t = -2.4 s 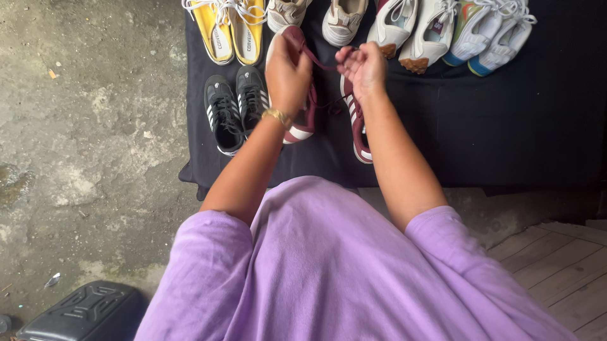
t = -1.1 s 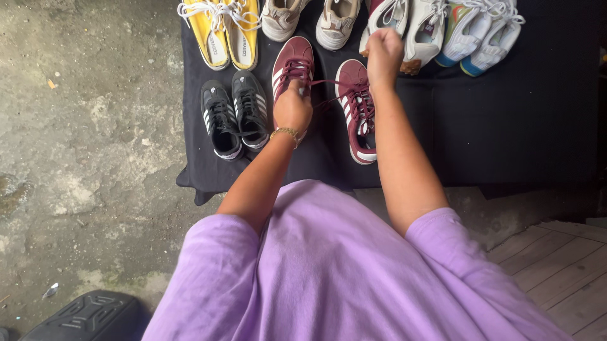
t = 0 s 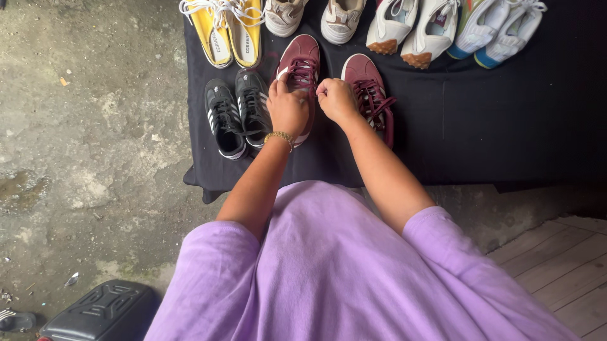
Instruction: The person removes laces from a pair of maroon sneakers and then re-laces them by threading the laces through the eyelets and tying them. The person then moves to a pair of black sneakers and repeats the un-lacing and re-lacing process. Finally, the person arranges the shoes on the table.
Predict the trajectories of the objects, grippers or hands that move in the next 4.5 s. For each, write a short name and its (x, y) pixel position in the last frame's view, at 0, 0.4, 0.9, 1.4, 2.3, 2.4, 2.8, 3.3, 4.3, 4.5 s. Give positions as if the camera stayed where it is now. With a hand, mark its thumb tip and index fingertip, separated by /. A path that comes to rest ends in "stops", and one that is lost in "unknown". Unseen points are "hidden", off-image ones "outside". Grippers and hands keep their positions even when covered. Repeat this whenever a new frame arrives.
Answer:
maroon sneaker with white stripes: (299, 87) (298, 88) (297, 87) (296, 97) (297, 92) (298, 92) (296, 95) (296, 102) (298, 93) (299, 93)
left hand: (305, 100)/(306, 94) (305, 104)/(308, 94) (299, 101)/(301, 95) (203, 44)/(209, 49) (277, 78)/(282, 68) (279, 93)/(281, 79) (275, 73)/(279, 74) (156, 13)/(169, 16) (285, 95)/(284, 94) (288, 95)/(287, 94)
right hand: (320, 93)/(320, 92) (313, 95)/(313, 95) (306, 103)/(302, 91) (313, 105)/(311, 95) (312, 55)/(310, 61) (333, 40)/(330, 47) (330, 84)/(336, 87) (319, 83)/(324, 85) (296, 106)/(295, 98) (297, 106)/(296, 100)

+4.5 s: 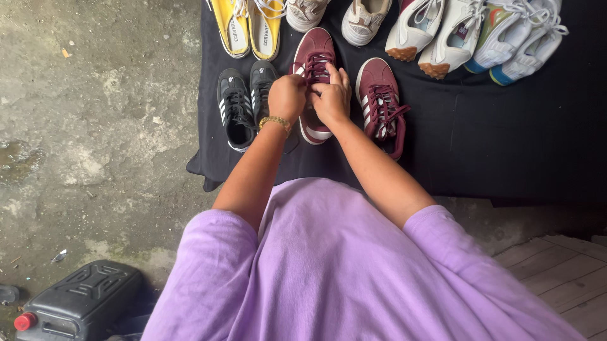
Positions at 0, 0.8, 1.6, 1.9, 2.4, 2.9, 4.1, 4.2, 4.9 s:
left hand: (304, 85)/(302, 83) (302, 97)/(296, 89) (297, 97)/(290, 80) (303, 75)/(299, 72) (329, 76)/(332, 74) (292, 68)/(281, 35) (322, 90)/(319, 81) (320, 90)/(319, 80) (321, 82)/(324, 85)
right hand: (310, 97)/(310, 91) (314, 92)/(315, 92) outside (390, 5)/(379, 10) (389, 25)/(381, 24) (384, 12)/(377, 15) (322, 93)/(323, 72) (319, 93)/(319, 82) (321, 93)/(319, 81)

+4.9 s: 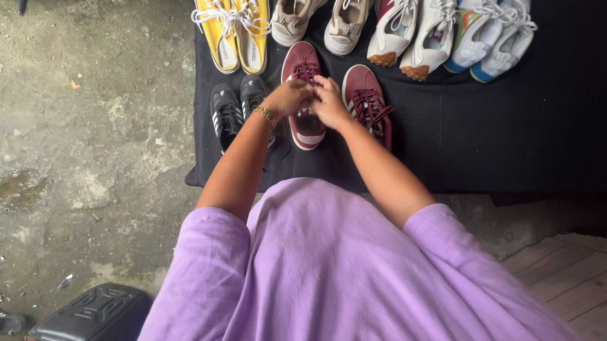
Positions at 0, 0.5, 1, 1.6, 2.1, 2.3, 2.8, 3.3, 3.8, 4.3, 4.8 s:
left hand: (309, 89)/(312, 92) (300, 91)/(293, 87) (284, 97)/(282, 95) (312, 93)/(316, 93) (311, 95)/(314, 96) (308, 90)/(312, 95) (308, 91)/(297, 83) (300, 91)/(297, 77) (305, 106)/(302, 101) (306, 105)/(299, 97) (290, 112)/(287, 106)
right hand: (310, 100)/(307, 89) (319, 65)/(331, 68) (337, 98)/(335, 99) (315, 83)/(320, 87) (318, 50)/(314, 39) (315, 91)/(313, 82) (313, 97)/(308, 87) (317, 94)/(312, 95) (311, 97)/(311, 102) (313, 102)/(313, 97) (324, 99)/(325, 97)

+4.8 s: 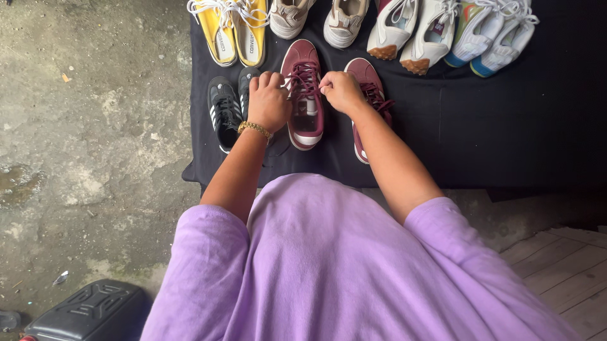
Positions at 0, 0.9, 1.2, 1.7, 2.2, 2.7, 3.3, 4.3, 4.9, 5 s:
maroon sneaker with white stripes: (303, 94) (317, 101) (312, 91) stops
maroon sneaker with white stripes: (368, 106) (356, 99) (352, 107) (355, 93) stops
black sneaker with white stripes: (224, 113) (224, 113) (224, 113) (224, 113) (243, 115) (250, 117) (248, 113) (251, 114) (251, 107) (252, 108)
left hand: (287, 101)/(284, 95) (306, 107)/(306, 83) (288, 110)/(290, 95) (205, 119)/(208, 104) (228, 125)/(234, 114) (251, 98)/(254, 101) (225, 69)/(238, 82) (237, 95)/(236, 91) (220, 85)/(220, 106) (220, 96)/(218, 115)
right hand: (321, 87)/(322, 85) (339, 104)/(356, 74) (318, 107)/(325, 81) (260, 134)/(256, 124) (251, 130)/(259, 125) (248, 68)/(246, 57) (235, 70)/(239, 79) (251, 101)/(251, 97) (284, 64)/(287, 78) (297, 63)/(300, 76)

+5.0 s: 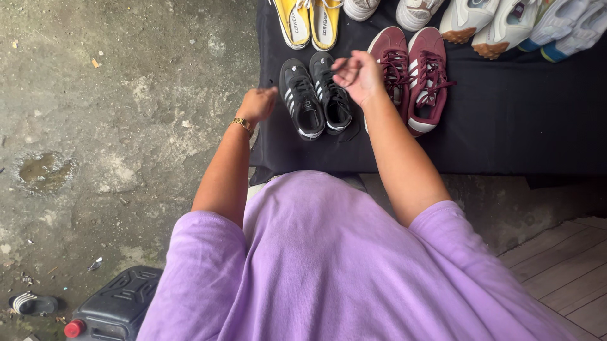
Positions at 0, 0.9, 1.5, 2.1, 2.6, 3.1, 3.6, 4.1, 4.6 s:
left hand: (275, 87)/(272, 106) (303, 84)/(309, 91) (310, 94)/(305, 98) (301, 93)/(293, 84) (294, 97)/(295, 86) (293, 93)/(292, 87) (276, 102)/(275, 97) (327, 98)/(331, 88) (334, 105)/(335, 96)
right hand: (358, 52)/(359, 66) (317, 100)/(322, 98) (300, 61)/(303, 56) (305, 99)/(302, 91) (304, 92)/(304, 95) (311, 86)/(309, 84) (326, 87)/(326, 85) (340, 108)/(346, 98) (346, 96)/(348, 98)

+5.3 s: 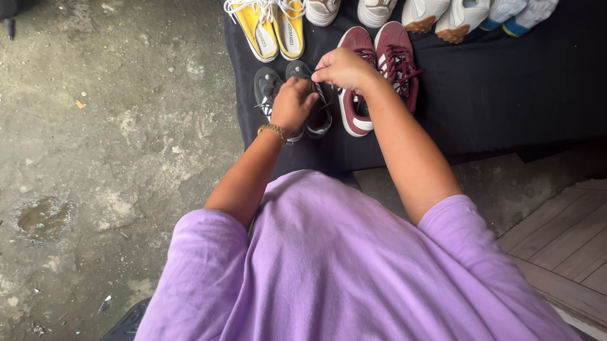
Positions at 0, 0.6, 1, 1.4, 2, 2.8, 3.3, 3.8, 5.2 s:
left hand: (317, 95)/(313, 87) (307, 54)/(315, 60) (298, 53)/(306, 60) (304, 63)/(305, 66) (300, 60)/(300, 64) (308, 63)/(306, 70) (265, 91)/(257, 92) (302, 101)/(304, 94) (313, 87)/(314, 92)
right hand: (312, 75)/(317, 78) (307, 81)/(309, 80) (314, 29)/(311, 30) (307, 86)/(300, 77) (328, 69)/(321, 69) (327, 78)/(321, 76) (396, 53)/(397, 54) (323, 108)/(326, 93) (315, 66)/(311, 56)

